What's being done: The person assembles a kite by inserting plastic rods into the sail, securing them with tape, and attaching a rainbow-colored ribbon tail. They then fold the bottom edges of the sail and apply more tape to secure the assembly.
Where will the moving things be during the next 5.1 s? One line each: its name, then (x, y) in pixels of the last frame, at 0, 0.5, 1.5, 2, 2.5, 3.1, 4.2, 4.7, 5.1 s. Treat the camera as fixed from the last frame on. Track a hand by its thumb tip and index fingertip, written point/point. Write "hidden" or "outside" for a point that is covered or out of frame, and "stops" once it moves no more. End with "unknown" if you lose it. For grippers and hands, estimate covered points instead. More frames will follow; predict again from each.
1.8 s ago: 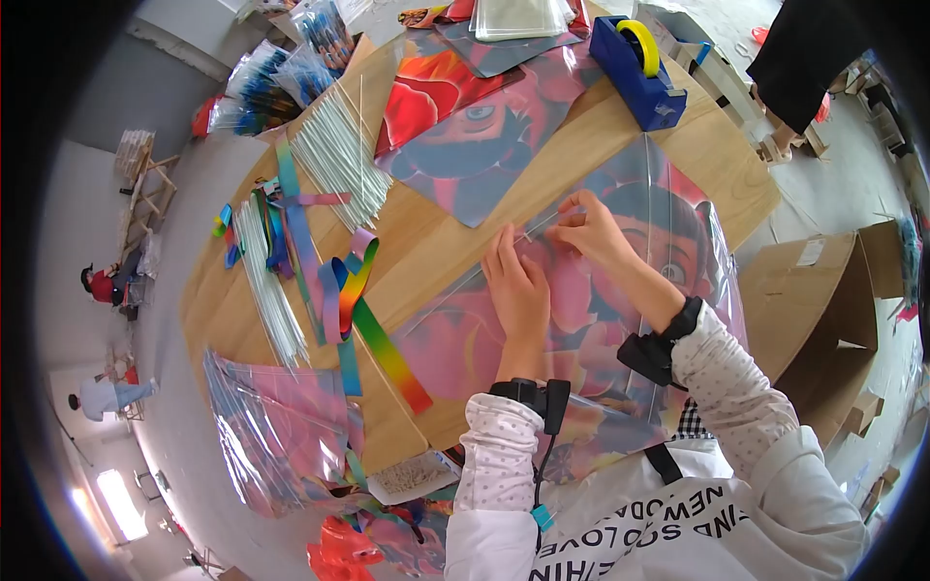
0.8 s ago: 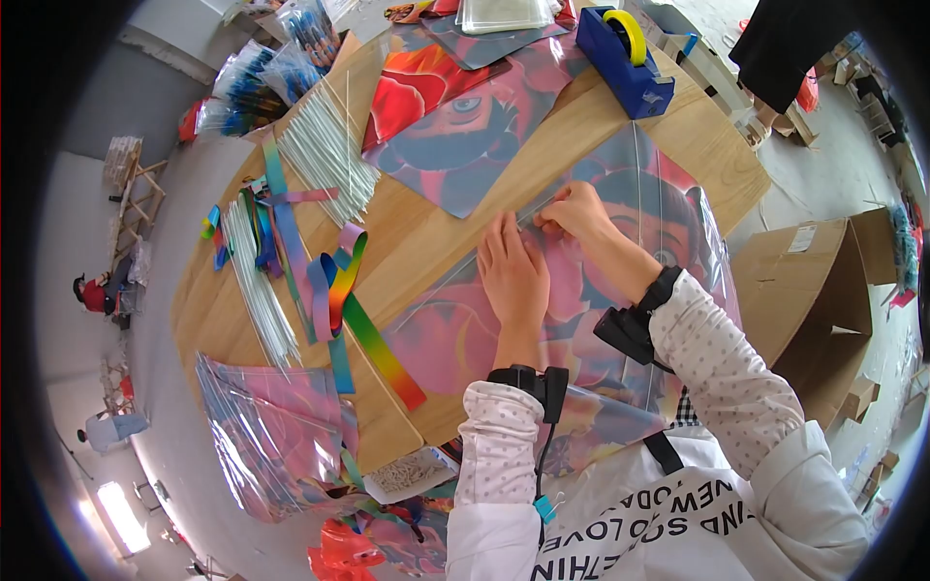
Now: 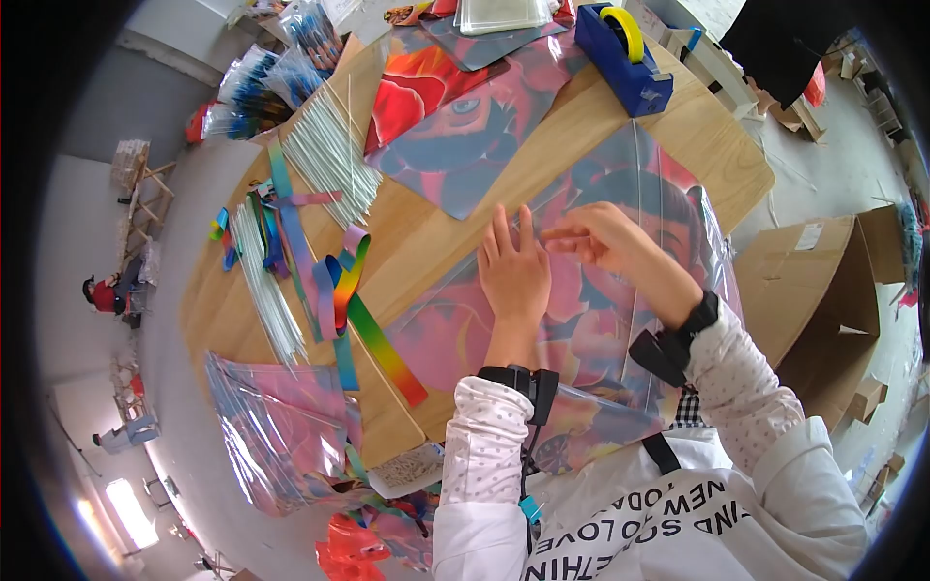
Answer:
left hand: (533, 244)/(521, 207) (553, 253)/(536, 212) (445, 335)/(399, 322) (448, 337)/(407, 321) (477, 311)/(438, 286) (523, 286)/(504, 246) (504, 295)/(458, 265) (452, 323)/(399, 313) (452, 324)/(398, 314)
right hand: (561, 216)/(561, 219) (659, 277)/(659, 264) (544, 257)/(526, 231) (524, 263)/(514, 221) (545, 266)/(536, 212) (524, 288)/(509, 240) (567, 236)/(567, 183) (583, 217)/(578, 161) (586, 216)/(574, 168)

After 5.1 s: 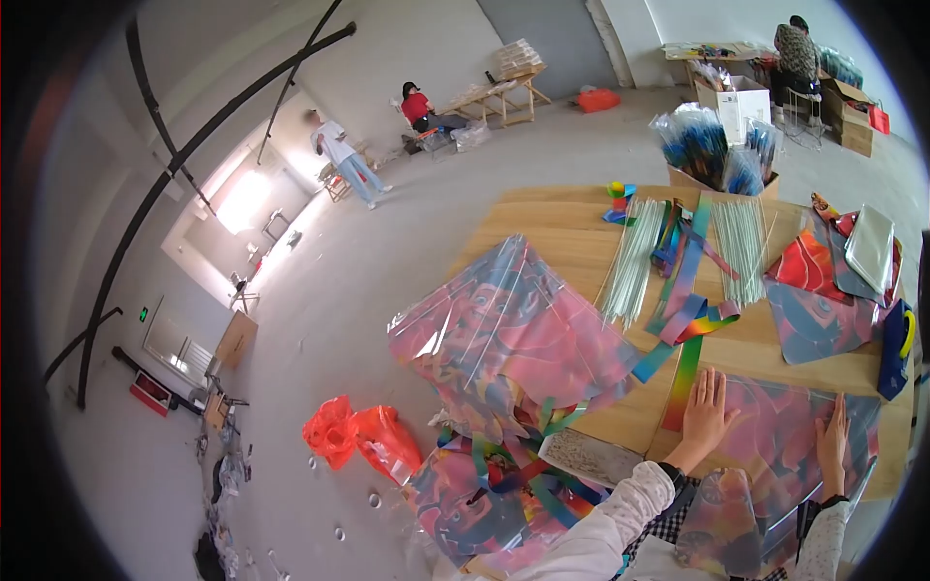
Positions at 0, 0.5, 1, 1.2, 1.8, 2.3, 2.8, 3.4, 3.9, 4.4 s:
pink cartoon-printed kite sail: (777, 443) (777, 443) (777, 443) (777, 443) (809, 469) (813, 482) (758, 403) (774, 404) (771, 404) (792, 404)
left hand: (736, 409)/(720, 372) (735, 408)/(720, 372) (738, 409)/(722, 373) (737, 409)/(723, 373) (735, 406)/(736, 377) (724, 414)/(726, 405) (627, 416)/(626, 406) (628, 426)/(625, 403) (702, 515)/(698, 488) (720, 512)/(722, 491)
right hand: (822, 426)/(841, 392) (820, 411)/(828, 395) (812, 425)/(825, 405) (826, 423)/(843, 408) (821, 562)/(837, 550) (798, 570)/(813, 563) (789, 560)/(814, 540) (765, 526)/(787, 506) (766, 514)/(772, 501) (790, 511)/(790, 495)

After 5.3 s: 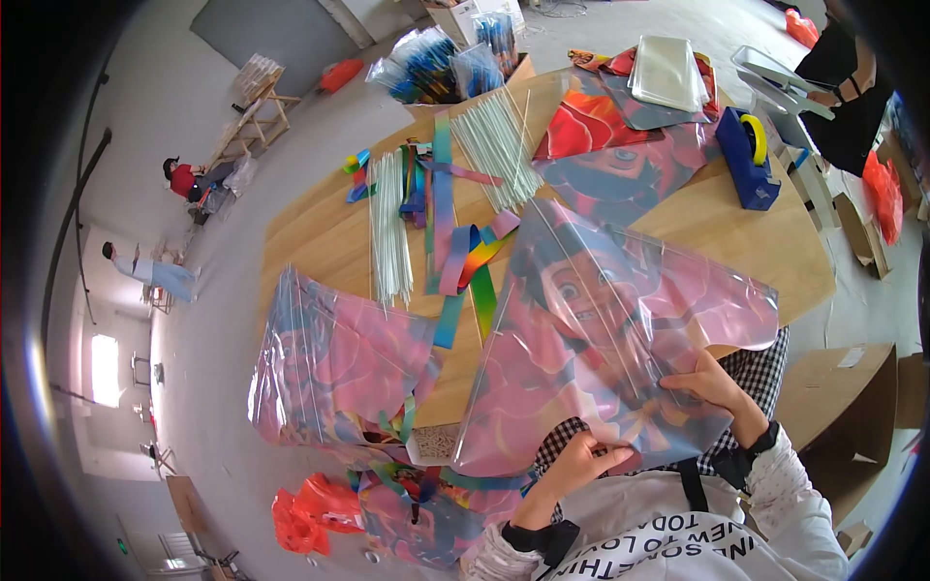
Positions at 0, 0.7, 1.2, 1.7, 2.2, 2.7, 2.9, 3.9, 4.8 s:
pink cartoon-printed kite sail: (603, 334) (605, 234) (613, 250) (603, 247) (604, 258) stops
rainbow ribbon: (456, 264) (456, 264) (456, 264) (456, 268) (428, 295) (606, 461) (588, 416) (750, 386) (751, 412)
rainbow ribbon: (484, 298) (484, 298) (484, 298) (484, 298) (484, 298) (484, 298) (484, 298) (484, 298) (546, 380)
left hand: (627, 453)/(632, 446) (619, 391)/(589, 357) (557, 374)/(543, 350) (454, 322)/(432, 318) (369, 340)/(367, 342) outside/(592, 571) (675, 564)/(682, 544) (553, 383)/(531, 364) (603, 413)/(615, 395)
right hand: (662, 382)/(655, 356) (656, 262)/(666, 251) (685, 252)/(694, 229) (659, 374)/(661, 327) (647, 368)/(654, 330) (648, 449)/(649, 392) (679, 508)/(650, 466) (890, 363)/(890, 363) (866, 394)/(856, 388)

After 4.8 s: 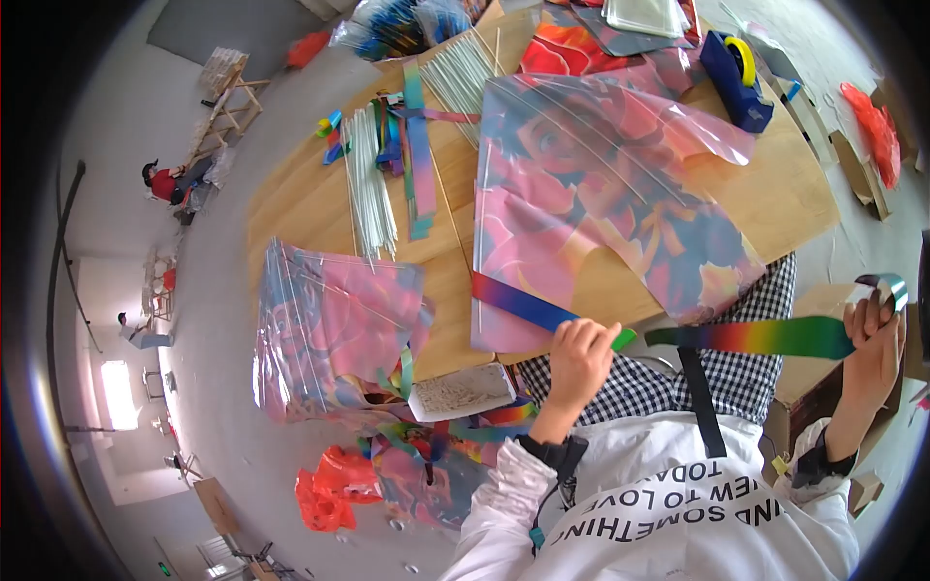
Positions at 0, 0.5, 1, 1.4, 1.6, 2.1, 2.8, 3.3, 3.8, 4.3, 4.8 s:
pink cartoon-printed kite sail: (599, 189) (599, 189) (599, 189) (599, 189) (599, 189) (599, 189) (599, 189) (599, 189) (597, 190) (590, 192) (569, 190)
rainbow ribbon: (770, 337) (767, 306) (535, 187) (482, 225) (414, 212) (417, 245) stops
rainbow ribbon: (541, 311) (580, 573) (608, 448) (509, 439) (466, 386) (448, 257) (721, 355) (728, 320) (726, 348) (698, 359) (681, 339)
left hand: (609, 347)/(620, 327) (645, 552)/(665, 540) (622, 430)/(637, 416) (505, 428)/(521, 417) (441, 357)/(452, 343) (416, 269)/(413, 267) (700, 366)/(694, 391) (709, 338)/(712, 364) (681, 320)/(671, 310) (622, 257)/(620, 256) (554, 209)/(553, 218)
right hand: (890, 322)/(878, 314) (761, 341)/(761, 322) (373, 13)/(357, 24) (486, 108)/(491, 110) (412, 94)/(419, 93) (512, 233)/(503, 206) (709, 393)/(684, 317) (740, 333)/(727, 303) (770, 280)/(751, 289) (722, 293)/(707, 291) (675, 286)/(660, 276)

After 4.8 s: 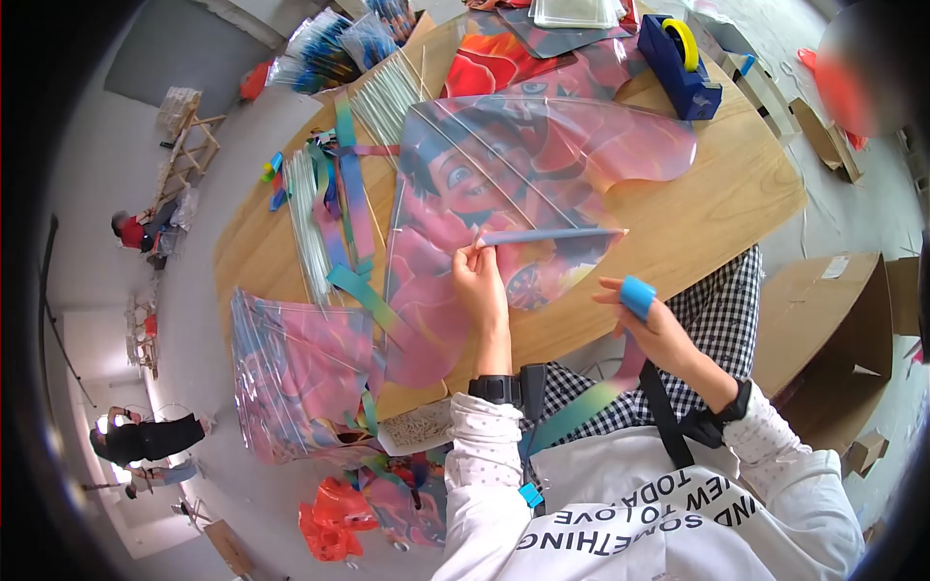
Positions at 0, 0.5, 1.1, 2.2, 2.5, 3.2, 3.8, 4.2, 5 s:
rainbow ribbon: (628, 363) (635, 332) (634, 297) (605, 340) (601, 342) (616, 325) (649, 325) (649, 322) (641, 313)
left hand: (483, 241)/(484, 249) (519, 316)/(523, 325) (500, 285)/(505, 287) (587, 323)/(589, 303) (594, 337)/(568, 302) (587, 332)/(561, 303) (524, 240)/(496, 231) (551, 300)/(551, 294) (573, 305)/(569, 287)
right hand: (616, 309)/(599, 300) (651, 263)/(634, 262) (638, 200)/(620, 203) (605, 374)/(597, 383) (604, 363)/(589, 343) (618, 336)/(608, 316) (646, 318)/(641, 303) (643, 312)/(637, 300) (629, 303)/(624, 292)

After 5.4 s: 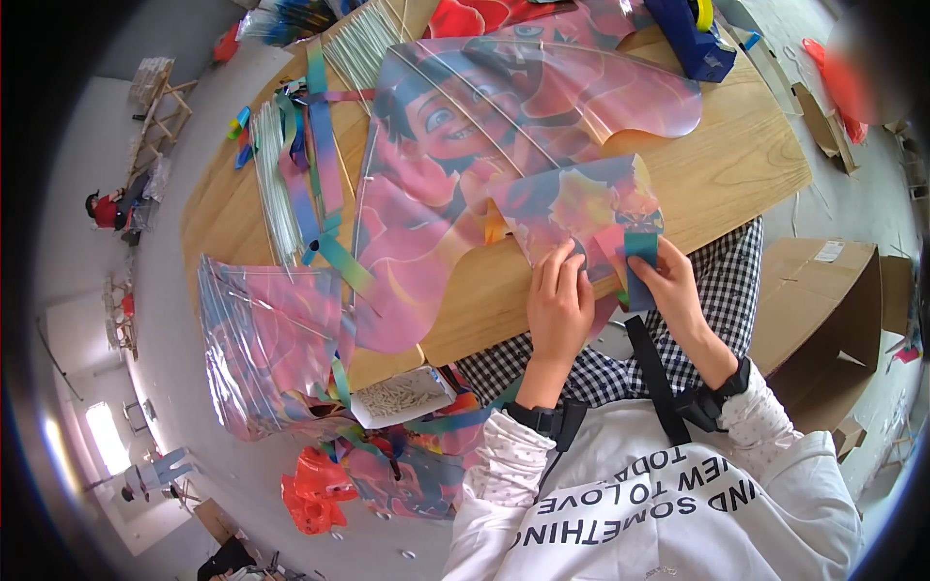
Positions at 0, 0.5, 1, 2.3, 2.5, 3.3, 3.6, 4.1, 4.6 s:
rainbow ribbon: (636, 264) (636, 287) (687, 336) (701, 177) (699, 169) (720, 141) stops
left hand: (581, 274)/(580, 259) (599, 294)/(610, 265) (598, 302)/(611, 267) stops
right hand: (630, 256)/(627, 244) (630, 284)/(629, 272) (801, 266)/(794, 254) (684, 180)/(683, 162) (746, 172)/(751, 163) (725, 40)/(725, 47) (728, 41)/(717, 35) (729, 42)/(729, 54) (727, 64)/(722, 66)

